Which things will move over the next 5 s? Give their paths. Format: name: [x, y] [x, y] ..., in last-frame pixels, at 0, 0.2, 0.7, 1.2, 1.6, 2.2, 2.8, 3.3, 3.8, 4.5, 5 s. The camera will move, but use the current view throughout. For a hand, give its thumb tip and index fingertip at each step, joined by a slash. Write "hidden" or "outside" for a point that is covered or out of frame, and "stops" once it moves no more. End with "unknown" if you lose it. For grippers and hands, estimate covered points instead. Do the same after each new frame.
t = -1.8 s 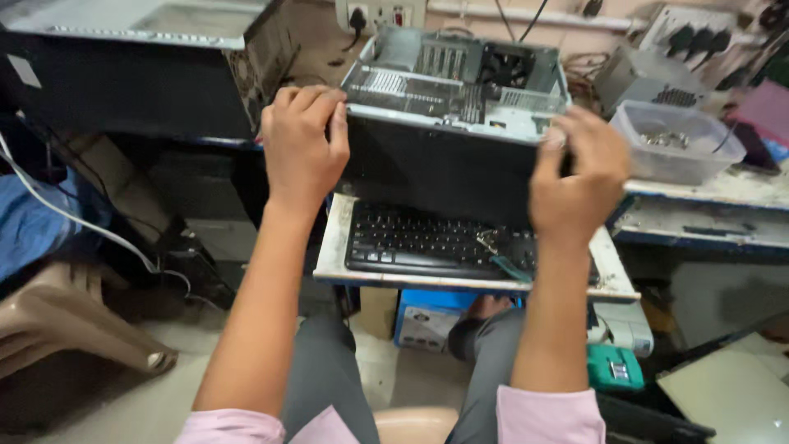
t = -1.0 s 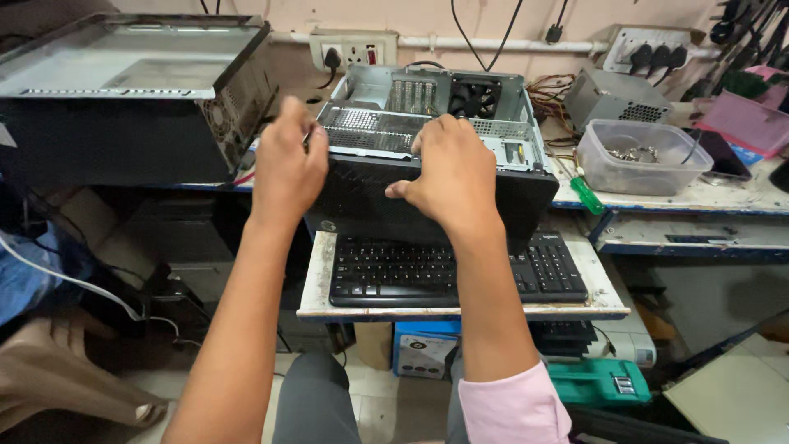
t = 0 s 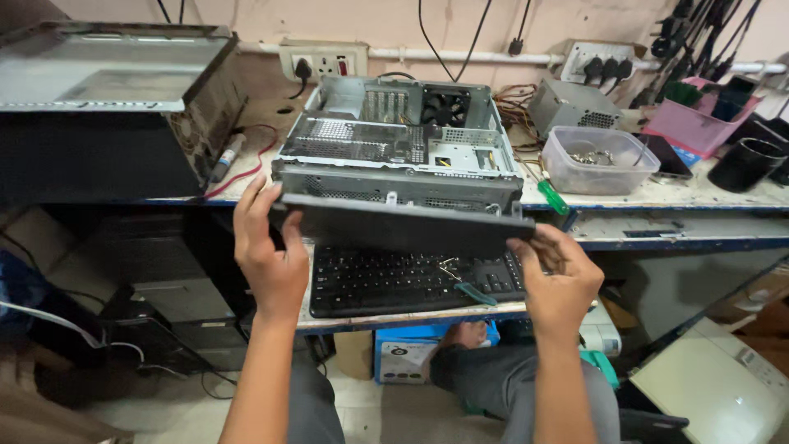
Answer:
black plastic computer front panel: [404, 229] [402, 259] [395, 285] [391, 294] [385, 300] [381, 308] [396, 329] [399, 349] [404, 331] [409, 377] [402, 370]
left hand: [295, 215]/[276, 193] [298, 251]/[268, 241] [318, 284]/[264, 295] [304, 301]/[272, 318] [275, 300]/[258, 328] [283, 325]/[262, 347] [298, 354]/[279, 361] [303, 368]/[283, 383] [293, 373]/[290, 346] [435, 320]/[438, 296] [441, 304]/[447, 299]
right hand: [521, 249]/[532, 232] [517, 277]/[530, 265] [517, 306]/[526, 304] [505, 315]/[518, 320] [501, 322]/[511, 332] [495, 330]/[507, 333] [504, 336]/[525, 329] [510, 306]/[496, 296] [527, 303]/[520, 290] [472, 312]/[463, 298] [462, 298]/[456, 289]

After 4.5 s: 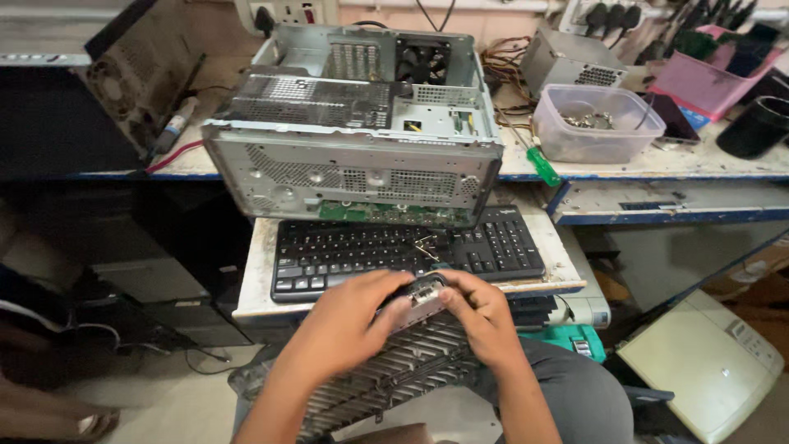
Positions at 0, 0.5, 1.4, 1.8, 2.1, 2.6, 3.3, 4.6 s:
black plastic computer front panel: [376, 366] [373, 354] [389, 356] [393, 343] [389, 343] [388, 346] stops
teal-handled cutting pliers: [435, 257] [435, 257] [462, 266] [474, 270] [485, 283] [464, 289] [444, 291] [451, 295]
left hand: [402, 308]/[407, 280] [415, 285]/[423, 279] [410, 284]/[417, 273] [409, 275]/[415, 269] [411, 277]/[416, 269] [417, 279]/[419, 269] [419, 282]/[420, 267] [420, 285]/[427, 272]
right hand: [448, 293]/[439, 277] [438, 277]/[434, 266] [463, 286]/[443, 234] [474, 282]/[469, 236] [487, 304]/[490, 253] [455, 306]/[455, 266] [440, 309]/[442, 272] [448, 315]/[447, 284]

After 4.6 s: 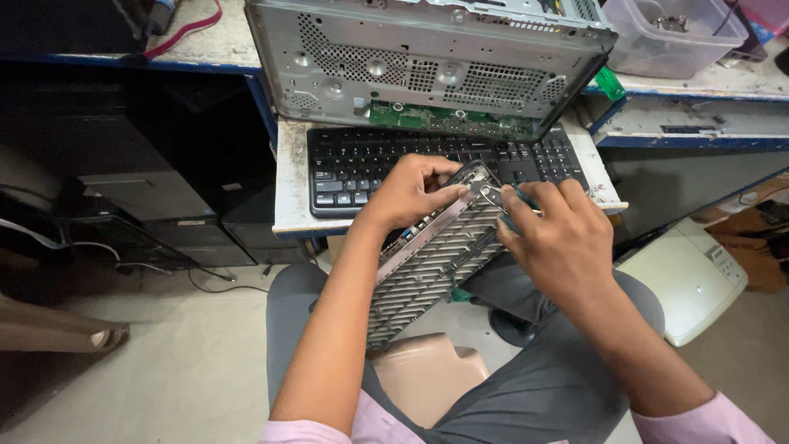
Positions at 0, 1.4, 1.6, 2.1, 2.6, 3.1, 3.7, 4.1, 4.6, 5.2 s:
black plastic computer front panel: [419, 257] [425, 255] [421, 255] [421, 257] [427, 258] [425, 257] [424, 256] [422, 257] [424, 258] [453, 251]
teal-handled cutting pliers: [505, 205] [503, 211] [505, 210] [505, 211] [520, 212] [510, 209] [508, 209] [504, 207] [507, 206] [560, 210]
right hand: [501, 226]/[505, 192] [490, 227]/[508, 190] [490, 228]/[509, 189] [495, 228]/[509, 189] [511, 228]/[525, 190] [503, 226]/[511, 188] [504, 229]/[510, 188] [509, 235]/[508, 189] [511, 235]/[512, 195] [536, 211]/[560, 197]

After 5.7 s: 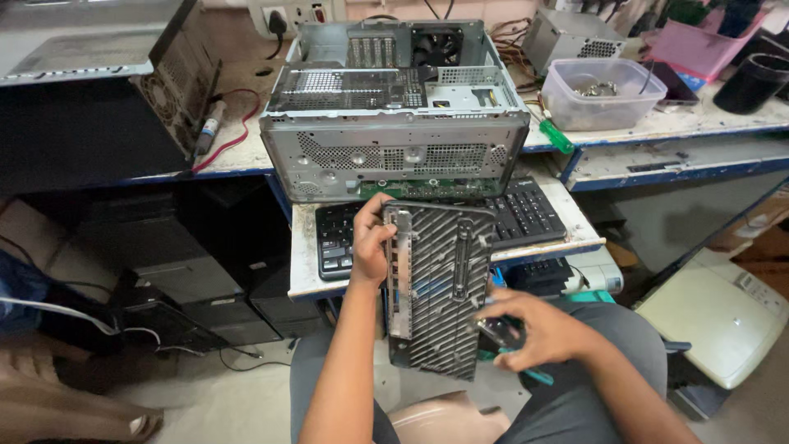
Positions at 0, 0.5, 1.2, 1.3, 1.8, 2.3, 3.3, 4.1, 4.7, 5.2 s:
black plastic computer front panel: [438, 290] [474, 259] [468, 278] [454, 265] [412, 237] [423, 244] [422, 247] stops
teal-handled cutting pliers: [503, 335] [541, 258] [475, 250] [460, 269] [455, 265] [459, 288] [463, 289] [468, 293] stops
left hand: [391, 228]/[397, 215] [377, 250]/[392, 234] [385, 292]/[402, 285] [381, 279]/[395, 272] [399, 263]/[405, 265] [413, 283]/[425, 301] [431, 295]/[436, 315] stops
right hand: [502, 358]/[479, 311] [536, 282]/[530, 239] [454, 279]/[463, 223] [445, 298]/[454, 235] [457, 302]/[439, 260] [451, 303]/[448, 272] [464, 304]/[455, 280] [474, 307]/[457, 282] stops

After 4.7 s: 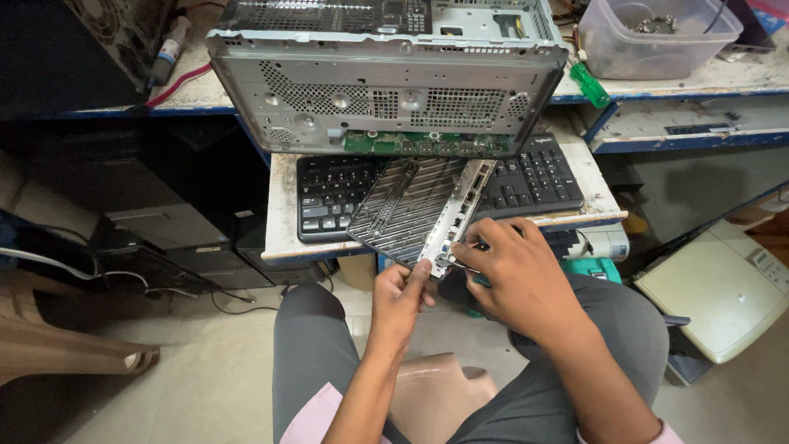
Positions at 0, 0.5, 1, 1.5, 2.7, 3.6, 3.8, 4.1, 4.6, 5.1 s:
teal-handled cutting pliers: [466, 268] [467, 268] [468, 268] [464, 267] [461, 267] [470, 269] [471, 269] [469, 267] [483, 252] [473, 266]
right hand: [471, 281]/[455, 254] [473, 283]/[456, 255] [477, 278]/[457, 255] [474, 274]/[456, 253] [476, 282]/[455, 255] [479, 283]/[458, 255] [479, 283]/[460, 257] [476, 279]/[459, 255] [469, 260]/[465, 236] [475, 282]/[464, 249]

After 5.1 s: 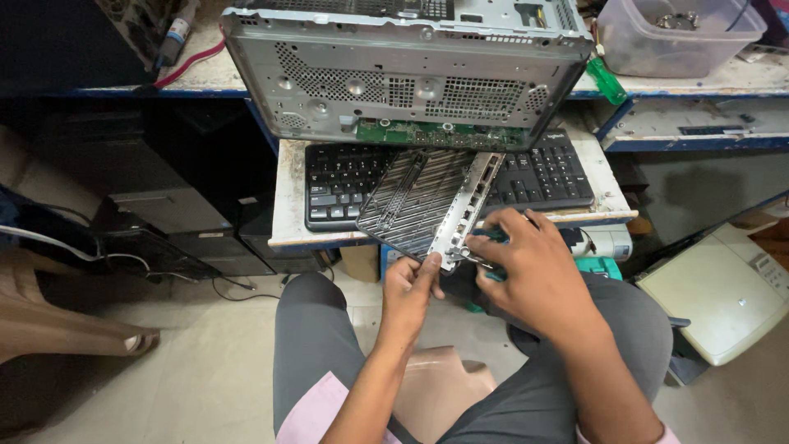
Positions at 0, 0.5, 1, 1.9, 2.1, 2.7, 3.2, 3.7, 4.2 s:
teal-handled cutting pliers: [481, 261] [478, 264] [477, 263] [474, 258] [478, 262] [483, 256] [476, 256] [465, 252] [490, 241]
right hand: [482, 278]/[472, 245] [476, 277]/[470, 245] [477, 280]/[467, 246] [472, 271]/[467, 240] [465, 274]/[462, 244] [481, 269]/[470, 235] [475, 272]/[465, 237] [476, 264]/[462, 239] [474, 256]/[474, 229]

